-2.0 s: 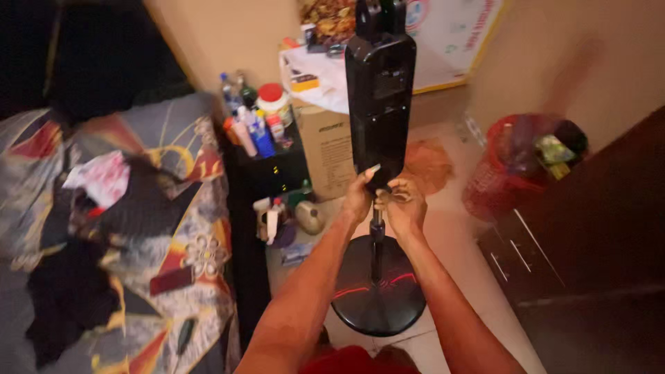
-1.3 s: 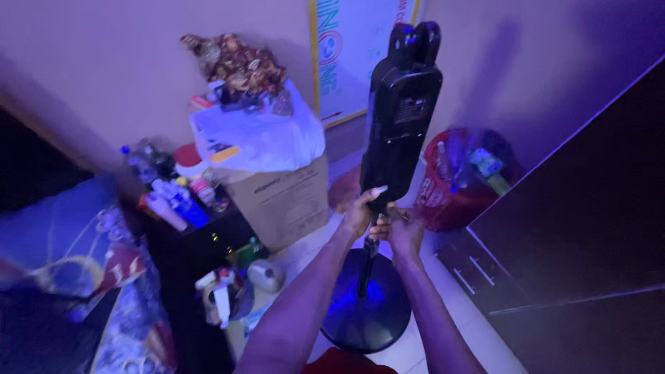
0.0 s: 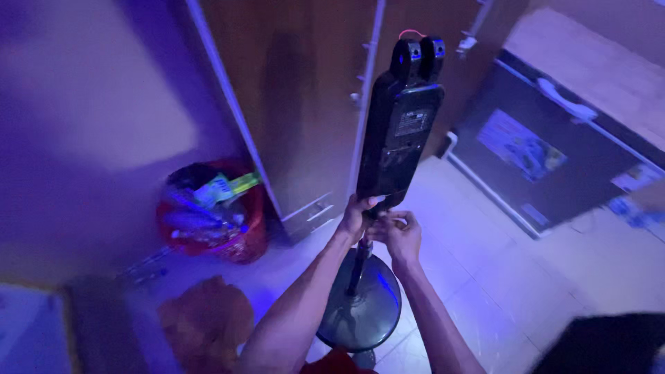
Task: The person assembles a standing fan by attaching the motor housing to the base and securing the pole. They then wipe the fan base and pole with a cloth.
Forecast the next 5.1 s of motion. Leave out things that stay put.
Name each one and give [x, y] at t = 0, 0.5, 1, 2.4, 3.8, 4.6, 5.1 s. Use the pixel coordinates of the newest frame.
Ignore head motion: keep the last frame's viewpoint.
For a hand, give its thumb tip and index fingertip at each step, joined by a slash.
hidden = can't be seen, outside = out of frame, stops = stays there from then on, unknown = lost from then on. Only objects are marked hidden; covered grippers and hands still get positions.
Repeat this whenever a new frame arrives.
black fan control housing: [399, 130] [447, 123] [517, 150] outside outside outside outside
fan stand with round base and pole: [356, 286] [360, 247] [371, 234] [562, 156] outside outside [664, 129]
left hand: [374, 202]/[380, 197] [401, 174]/[414, 180] [441, 186]/[454, 198] outside outside outside outside
right hand: [383, 216]/[389, 218] [408, 195]/[413, 200] [442, 210]/[444, 215] [662, 156]/[658, 159] outside outside outside

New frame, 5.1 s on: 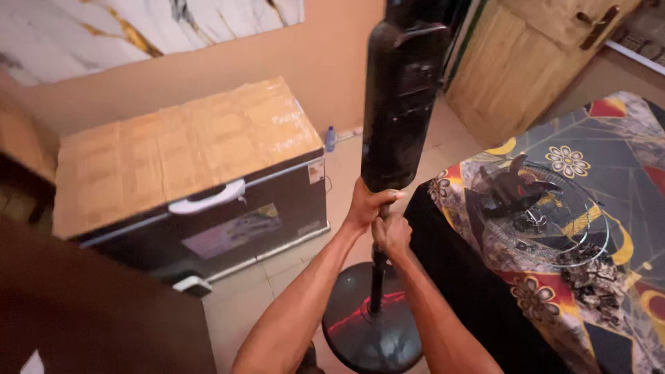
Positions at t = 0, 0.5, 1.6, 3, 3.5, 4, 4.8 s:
black fan control housing: [402, 96] [438, 140] [514, 274] [507, 298] [398, 201] [427, 119] [416, 57]
fan stand with round base and pole: [375, 298] [411, 350] outside outside outside [401, 291] [373, 180]
left hand: [398, 194]/[392, 185] [441, 252]/[437, 243] outside outside [435, 287]/[437, 283] [417, 210]/[415, 202] [400, 125]/[406, 119]
right hand: [377, 216]/[382, 224] [399, 260]/[401, 261] [417, 350]/[416, 344] [459, 357]/[455, 347] [409, 295]/[411, 296] [388, 225]/[389, 222] [386, 148]/[391, 148]

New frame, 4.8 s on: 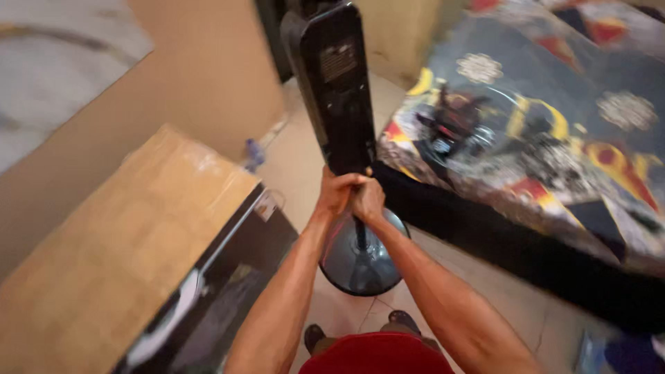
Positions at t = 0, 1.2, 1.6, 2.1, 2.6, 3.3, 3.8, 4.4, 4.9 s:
black fan control housing: [335, 88] [633, 153] outside outside outside outside outside outside outside
fan stand with round base and pole: [362, 244] [450, 263] [459, 240] [496, 246] [527, 244] [635, 261] outside outside outside
left hand: [361, 177]/[363, 165] [503, 221]/[528, 214] [564, 223]/[595, 224] [598, 220]/[626, 226] [656, 228]/outside outside outside outside outside
right hand: [347, 191]/[350, 185] [487, 231]/[495, 230] [540, 232]/[534, 237] [565, 232]/[558, 243] [617, 255]/[625, 273] outside outside outside outside

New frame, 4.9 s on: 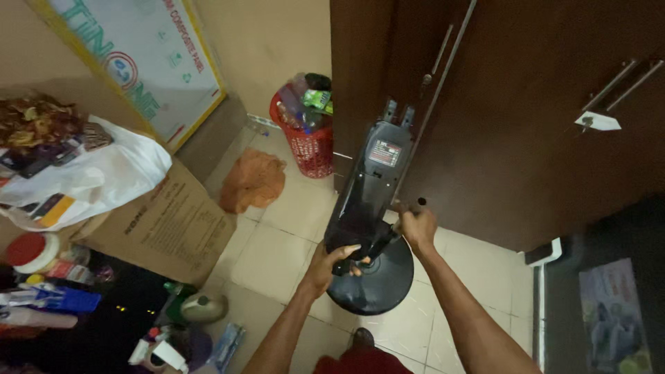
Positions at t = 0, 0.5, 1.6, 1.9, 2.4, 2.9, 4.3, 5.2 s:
black fan control housing: [369, 189] [414, 138] [545, 142] [562, 166] [521, 209] [501, 239] [495, 135] [352, 88]
fan stand with round base and pole: [374, 258] [405, 212] [506, 206] [529, 237] [503, 281] [498, 303] [417, 261] [417, 261]
left hand: [350, 249]/[360, 242] [379, 173]/[386, 168] [515, 125]/[515, 143] [532, 144]/[528, 159] [511, 189]/[504, 197] [488, 220]/[484, 224] [464, 115]/[471, 133] [342, 74]/[357, 100]
right hand: [400, 203]/[401, 217] [442, 162]/[439, 178] [568, 199]/[551, 207] [581, 241]/[565, 245] [543, 287]/[529, 285] [526, 301]/[518, 305] [452, 164]/[456, 171] [347, 78]/[342, 103]

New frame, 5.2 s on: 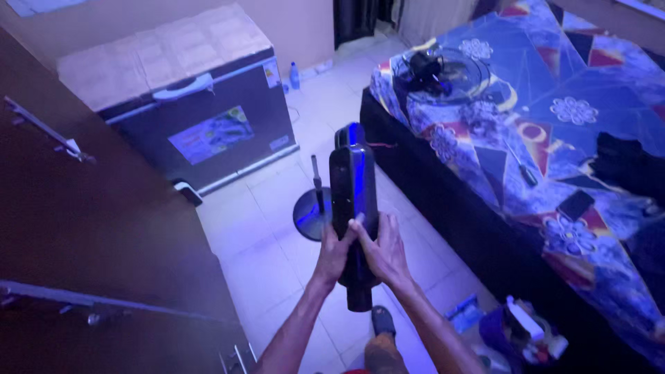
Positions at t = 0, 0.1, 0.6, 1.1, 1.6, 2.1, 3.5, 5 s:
black fan control housing: [354, 213] [354, 225] [359, 244] [322, 252] [323, 238] [347, 198] [383, 53] [455, 43]
small screw: hidden hidden hidden [395, 251] [385, 213] [392, 161] [402, 36] hidden
left hand: [359, 223]/[352, 213] [351, 232]/[357, 224] [326, 263]/[360, 255] [308, 256]/[329, 256] [308, 232]/[328, 234] [340, 180]/[355, 182] [379, 4]/[384, 19] [466, 3]/[461, 16]
right hand: [353, 223]/[372, 215] [356, 243]/[372, 224] [371, 275]/[368, 273] [394, 247]/[388, 240] [384, 218]/[383, 207] [389, 163]/[389, 158] [399, 35]/[405, 33] [481, 24]/[482, 25]

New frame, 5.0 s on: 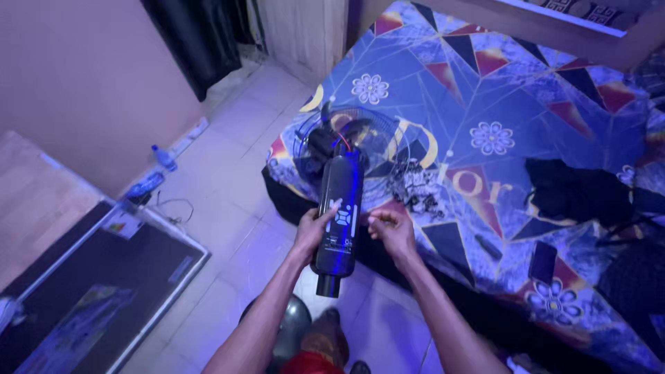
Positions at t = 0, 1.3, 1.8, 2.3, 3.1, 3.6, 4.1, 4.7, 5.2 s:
black fan control housing: [339, 216] [350, 139] [351, 132] stops
fan stand with round base and pole: [289, 324] [289, 324] [289, 324] [289, 324] [269, 303] [244, 312] [262, 302] [294, 295] [330, 272]
left hand: [335, 209]/[334, 211] [355, 133]/[338, 125] [358, 149]/[344, 134] [291, 272]/[268, 272] outside outside [267, 332]/[216, 319] [238, 345]/[236, 346] [300, 355]/[268, 361]
right hand: [371, 222]/[372, 217] [369, 147]/[367, 144] [369, 148]/[369, 137] [302, 227]/[302, 216] [233, 301]/[232, 291] [199, 290]/[212, 284] [180, 321]/[213, 312] [386, 331]/[413, 285] [388, 360]/[383, 323]

